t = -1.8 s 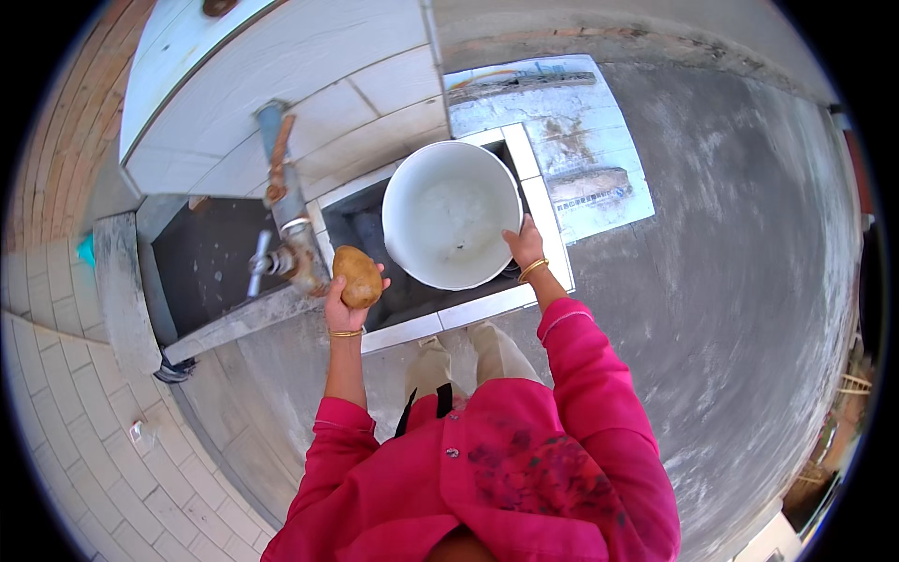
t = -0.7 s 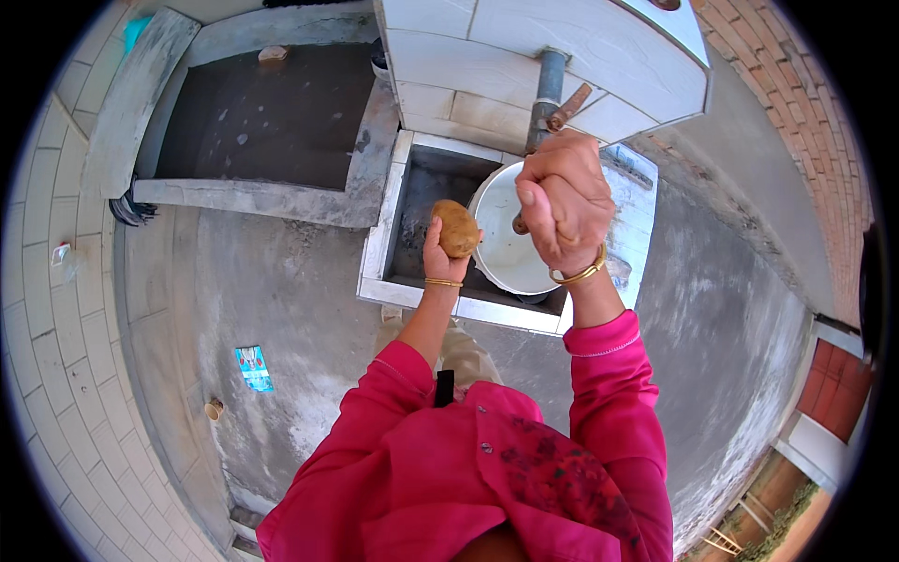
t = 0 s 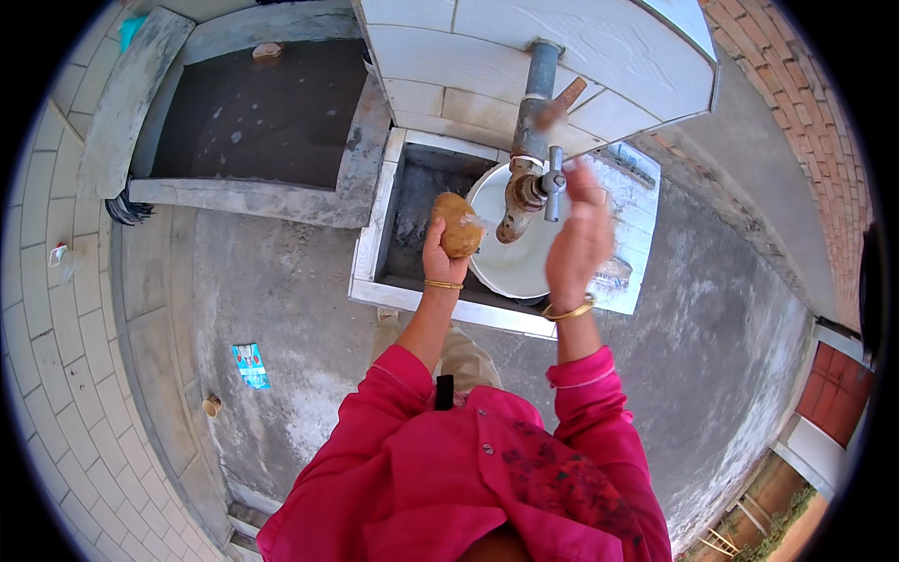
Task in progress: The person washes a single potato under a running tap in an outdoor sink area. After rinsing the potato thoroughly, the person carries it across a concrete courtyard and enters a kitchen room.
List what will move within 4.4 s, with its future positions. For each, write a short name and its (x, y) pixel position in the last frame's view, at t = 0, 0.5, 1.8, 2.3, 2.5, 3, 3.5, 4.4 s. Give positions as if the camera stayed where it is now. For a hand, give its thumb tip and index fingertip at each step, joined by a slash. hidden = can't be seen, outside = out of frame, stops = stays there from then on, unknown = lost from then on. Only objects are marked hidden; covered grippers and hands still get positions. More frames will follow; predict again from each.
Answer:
brown potato: (457, 225) (426, 213) (451, 214) (439, 199) (445, 235) (453, 210) (456, 233) (446, 226)
left hand: (438, 219)/(447, 206) (413, 215)/(416, 205) (455, 210)/(449, 207) (426, 204)/(431, 195) (435, 222)/(439, 211) (435, 211)/(441, 201) (441, 216)/(449, 205) (432, 219)/(433, 202)
right hand: (567, 200)/(568, 171) (427, 225)/(432, 206) (482, 194)/(470, 193) (442, 210)/(449, 192) (447, 201)/(443, 191) (454, 218)/(459, 202) (465, 201)/(466, 193) (464, 199)/(458, 189)

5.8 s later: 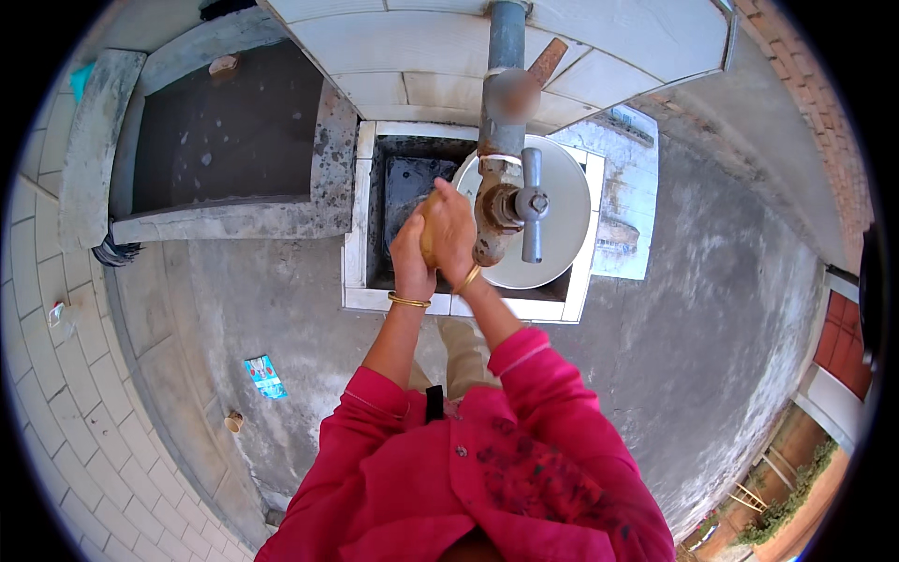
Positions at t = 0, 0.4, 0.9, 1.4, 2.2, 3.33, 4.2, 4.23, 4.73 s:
brown potato: (428, 228) (433, 192) (442, 231) (443, 226) (421, 201) (435, 224) (435, 202) (436, 203) (445, 241)
left hand: (419, 214)/(426, 202) (414, 204)/(423, 194) (429, 218)/(440, 207) (423, 212)/(432, 201) (409, 213)/(411, 197) (420, 218)/(423, 202) (420, 214)/(421, 198) (419, 216)/(421, 199) (432, 225)/(441, 217)
right hand: (433, 212)/(438, 186) (422, 221)/(433, 199) (450, 196)/(451, 184) (451, 192)/(446, 182) (411, 225)/(436, 192) (445, 209)/(453, 187) (431, 220)/(457, 188) (434, 216)/(457, 187) (444, 194)/(440, 193)

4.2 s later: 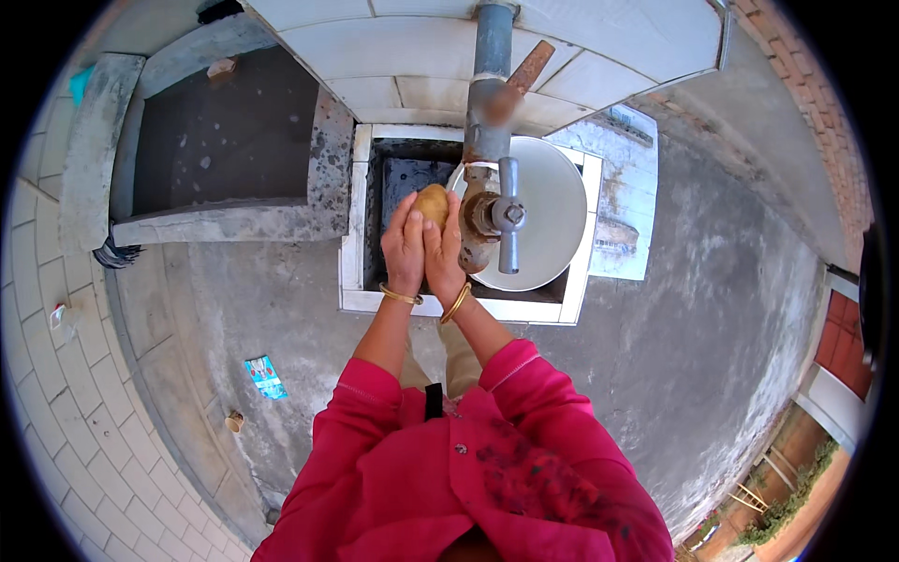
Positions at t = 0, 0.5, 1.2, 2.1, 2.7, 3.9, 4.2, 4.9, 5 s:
brown potato: (431, 207) (440, 244) (421, 205) (437, 230) (428, 237) (459, 261) (445, 220) (432, 229) (439, 226)
left hand: (415, 219)/(417, 202) (427, 228)/(437, 220) (409, 205)/(415, 192) (416, 226)/(430, 211) (411, 208)/(422, 205) (453, 210)/(463, 208) (461, 235)/(434, 202) (393, 217)/(416, 197) (397, 219)/(414, 194)
right hand: (430, 220)/(452, 190) (440, 197)/(436, 196) (419, 219)/(428, 193) (447, 187)/(441, 192) (442, 217)/(424, 223) (480, 226)/(451, 236) (481, 215)/(460, 219) (462, 211)/(450, 222) (464, 212)/(452, 217)

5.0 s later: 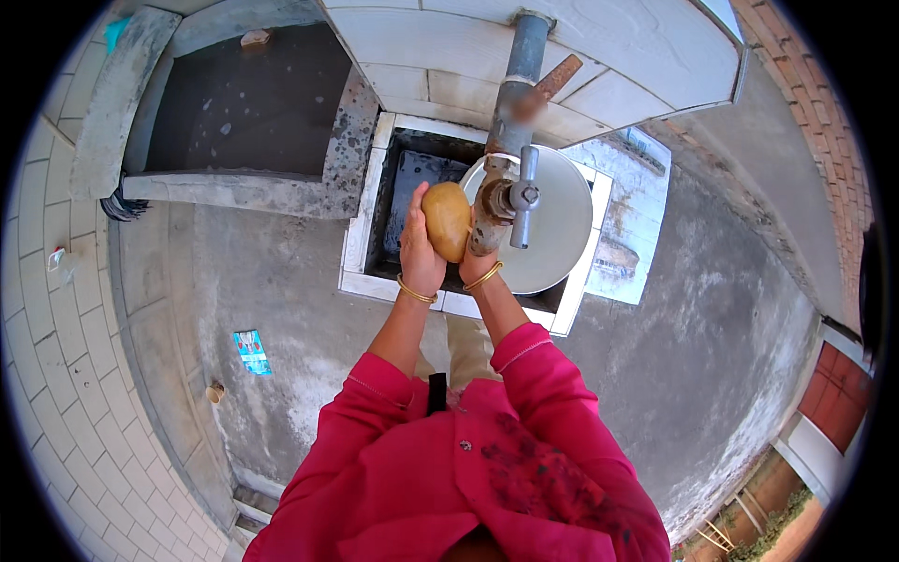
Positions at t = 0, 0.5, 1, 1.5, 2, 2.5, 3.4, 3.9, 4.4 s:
brown potato: (447, 221) (446, 229) (439, 226) (444, 238) (438, 259) (435, 255) (430, 207) (436, 235) (436, 214)
left hand: (407, 208)/(427, 186) (414, 211)/(429, 192) (430, 222)/(433, 202) (455, 259)/(450, 231) (445, 260)/(453, 236) (445, 258)/(441, 230) (414, 205)/(430, 193) (412, 215)/(424, 199) (414, 201)/(427, 188)
right hand: (472, 210)/(459, 214) (457, 209)/(460, 191) (451, 207)/(455, 191) (448, 213)/(443, 208) (439, 219)/(430, 221) (437, 217)/(427, 218) (428, 218)/(448, 189) (438, 201)/(433, 193) (435, 206)/(455, 183)

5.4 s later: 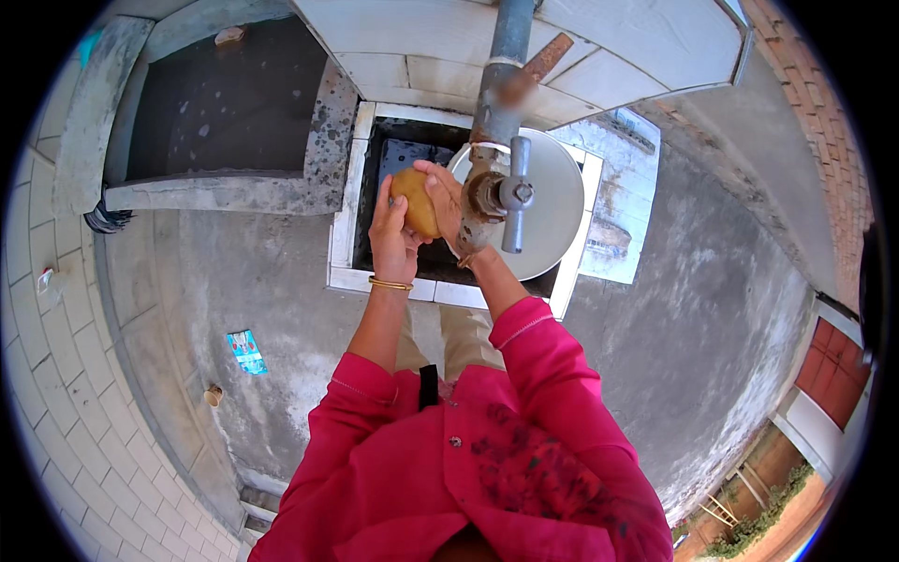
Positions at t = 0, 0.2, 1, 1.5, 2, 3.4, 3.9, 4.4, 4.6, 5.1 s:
brown potato: (414, 204) (405, 206) (429, 223) (439, 206) (427, 226) (436, 225) (426, 223) (415, 218) (414, 237) (409, 209)
left hand: (393, 197)/(397, 177) (386, 192)/(403, 174) (409, 200)/(420, 185) (425, 210)/(425, 188) (400, 206)/(424, 196) (420, 209)/(423, 187) (397, 206)/(403, 187) (411, 210)/(409, 189) (403, 207)/(413, 195) (391, 207)/(405, 196)
right hand: (418, 201)/(418, 177) (393, 233)/(407, 180) (442, 186)/(431, 176) (455, 193)/(440, 186) (444, 178)/(432, 183) (458, 177)/(445, 178) (447, 187)/(435, 173) (426, 208)/(436, 184) (427, 202)/(422, 190) (416, 196)/(416, 176)

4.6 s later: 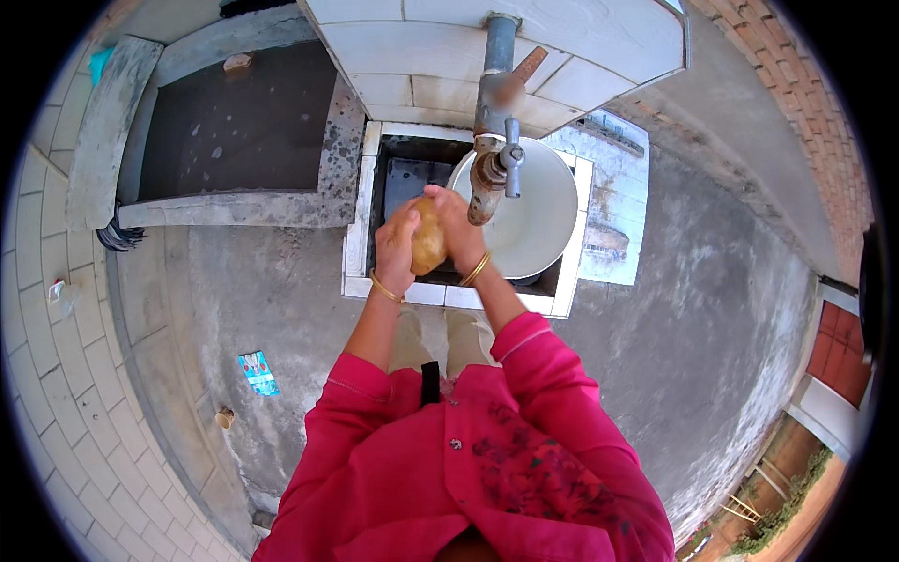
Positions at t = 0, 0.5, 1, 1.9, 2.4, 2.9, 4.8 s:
brown potato: (426, 235) (420, 210) (432, 208) (440, 215) (438, 226) stops
left hand: (414, 208)/(422, 198) (403, 208)/(415, 199) (413, 193)/(431, 189) (458, 235)/(430, 182) (453, 252)/(423, 194) (438, 245)/(425, 192) (426, 210)/(433, 209)
right hand: (436, 201)/(431, 193) (426, 197)/(424, 180) (430, 211)/(440, 179) (459, 180)/(450, 176) (443, 195)/(436, 195) (436, 196)/(434, 199) (460, 189)/(449, 188)

